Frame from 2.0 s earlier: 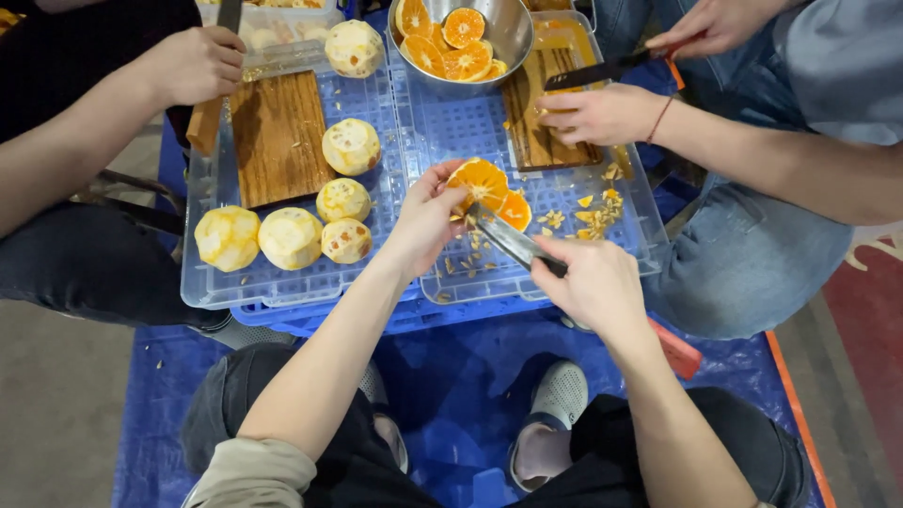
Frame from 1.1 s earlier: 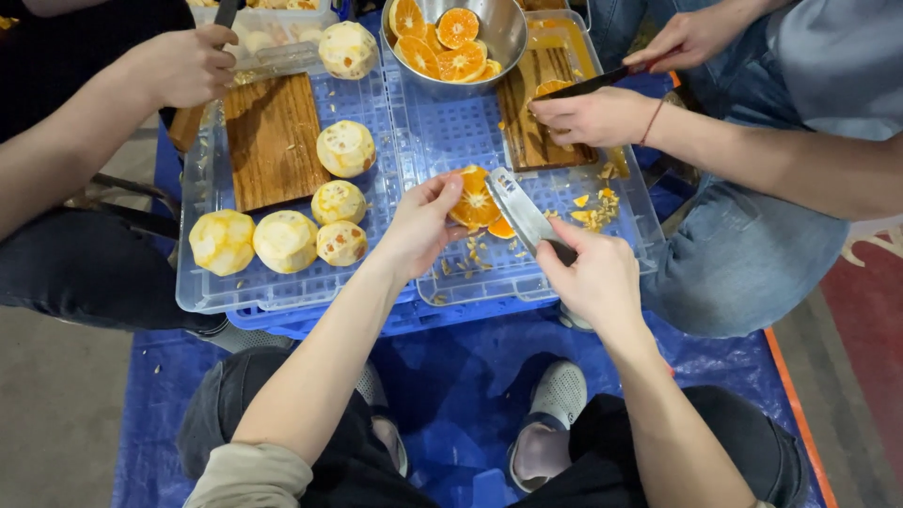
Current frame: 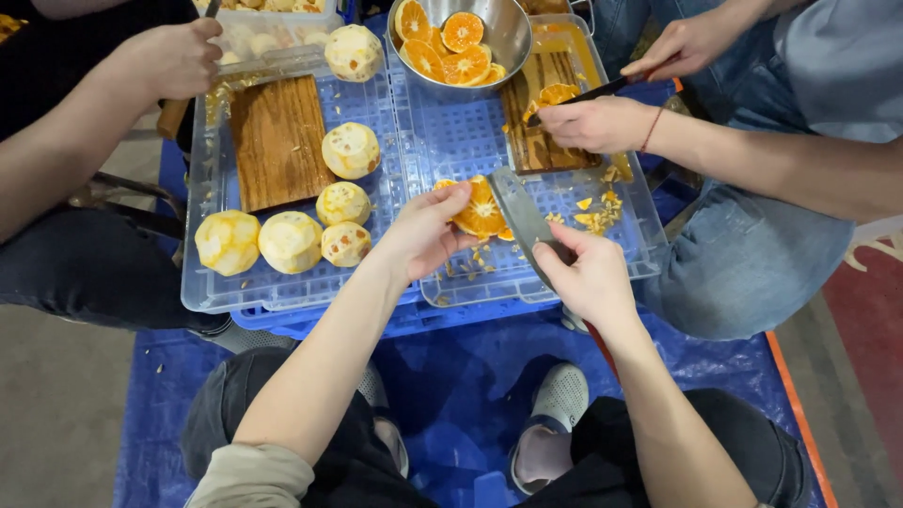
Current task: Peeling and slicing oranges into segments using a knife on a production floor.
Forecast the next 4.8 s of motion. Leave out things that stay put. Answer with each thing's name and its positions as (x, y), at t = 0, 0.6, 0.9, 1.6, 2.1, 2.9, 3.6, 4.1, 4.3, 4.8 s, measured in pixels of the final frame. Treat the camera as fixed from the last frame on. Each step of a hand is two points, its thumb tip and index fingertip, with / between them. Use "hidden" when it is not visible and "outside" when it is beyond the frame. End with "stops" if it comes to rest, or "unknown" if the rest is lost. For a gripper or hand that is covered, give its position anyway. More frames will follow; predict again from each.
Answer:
thick peeled orange slice: (480, 207) (477, 192) (476, 187) (474, 193) (475, 198) (476, 212) (475, 198) stops
left hand: (465, 181)/(477, 186) (473, 199)/(465, 174) (474, 198)/(459, 169) (479, 188)/(473, 179) (481, 193)/(470, 183) (475, 198)/(467, 177) (461, 181)/(472, 174) (466, 184)/(475, 180) (465, 183)/(470, 179) (476, 194)/(478, 180)
right hand: (534, 251)/(544, 229) (546, 248)/(549, 224) (546, 246)/(554, 225) (539, 251)/(547, 228) (540, 249)/(549, 227) (541, 252)/(547, 235) (538, 254)/(541, 237) (551, 245)/(557, 223) stops

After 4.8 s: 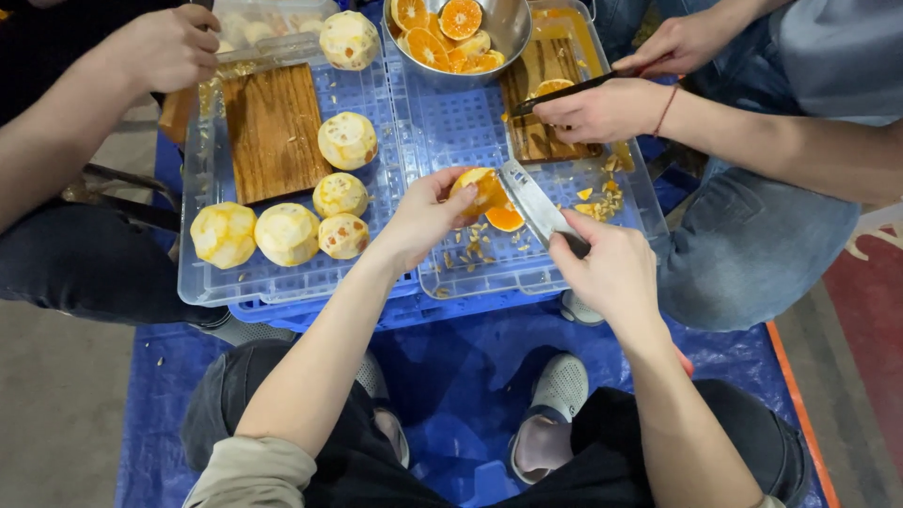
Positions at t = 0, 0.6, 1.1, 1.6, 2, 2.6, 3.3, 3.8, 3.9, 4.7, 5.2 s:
knife with red handle: (547, 223) (540, 231) (540, 235) (534, 238) (553, 221) (553, 226) (548, 224) (531, 251) (533, 261) (532, 235) (553, 215)
thick peeled orange slice: (477, 190) (476, 194) (476, 200) (480, 193) (479, 192) (476, 200) (480, 175) (493, 183) (502, 202) (495, 191) (474, 184)
left hand: (476, 186)/(478, 171) (477, 182)/(475, 177) (478, 187)/(472, 182) (471, 178)/(472, 176) (465, 177)/(471, 174) (468, 180)/(470, 179) (479, 196)/(470, 167) (475, 189)/(483, 173) (474, 196)/(495, 190) (488, 195)/(483, 192) (470, 189)/(464, 175)
right hand: (554, 236)/(563, 215) (546, 244)/(553, 222) (543, 248)/(549, 226) (546, 248)/(548, 230) (562, 235)/(566, 216) (561, 236)/(569, 217) (549, 239)/(560, 216) (530, 259)/(531, 250) (522, 256)/(520, 250) (536, 245)/(543, 224) (564, 225)/(570, 204)

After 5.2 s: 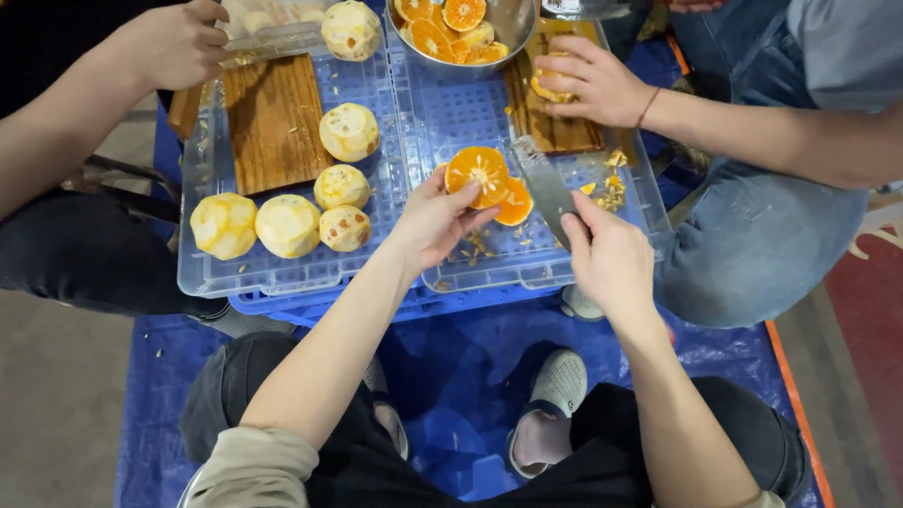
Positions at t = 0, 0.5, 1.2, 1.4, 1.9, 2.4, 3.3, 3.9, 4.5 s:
knife with red handle: (557, 209) (543, 210) (544, 208) (543, 209) (537, 212) (537, 217) (544, 210) stops
right hand: (568, 219)/(574, 198) (553, 222)/(558, 204) (554, 225)/(562, 211) (547, 224)/(558, 213) (543, 227)/(553, 218) (544, 230)/(554, 218) (553, 223)/(563, 215) (556, 221)/(563, 214) (557, 222)/(571, 212)

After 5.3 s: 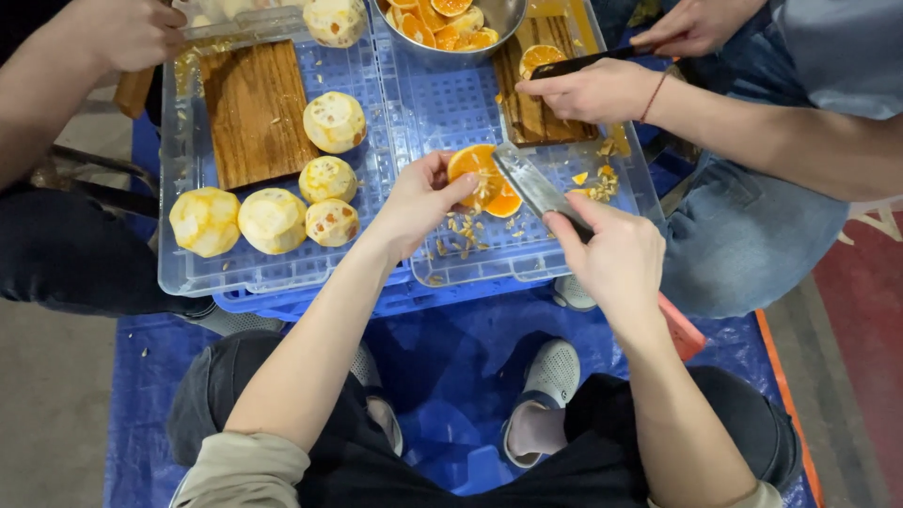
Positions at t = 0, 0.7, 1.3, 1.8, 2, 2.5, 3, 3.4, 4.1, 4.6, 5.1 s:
knife with red handle: (545, 198) (531, 212) (523, 215) (546, 203) (543, 204) (535, 206) (537, 207) (535, 209) (535, 209) (524, 215) (523, 215)
thick peeled orange slice: (476, 175) (475, 169) (470, 155) (458, 158) (459, 165) (460, 172) (462, 173) (460, 176) (459, 177) (461, 181) (466, 172)
left hand: (477, 178)/(469, 162) (460, 175)/(469, 152) (468, 177)/(451, 146) (463, 173)/(449, 146) (463, 165)/(452, 149) (471, 176)/(458, 149) (472, 179)/(461, 151) (469, 181)/(463, 152) (470, 182)/(460, 152) (471, 194)/(464, 156) (460, 168)/(465, 153)
right hand: (552, 214)/(570, 199) (540, 224)/(555, 214) (521, 227)/(539, 217) (542, 214)/(556, 204) (542, 216)/(555, 204) (540, 220)/(548, 203) (547, 220)/(555, 207) (544, 221)/(550, 210) (540, 221)/(548, 211) (534, 228)/(538, 217) (533, 227)/(540, 213)

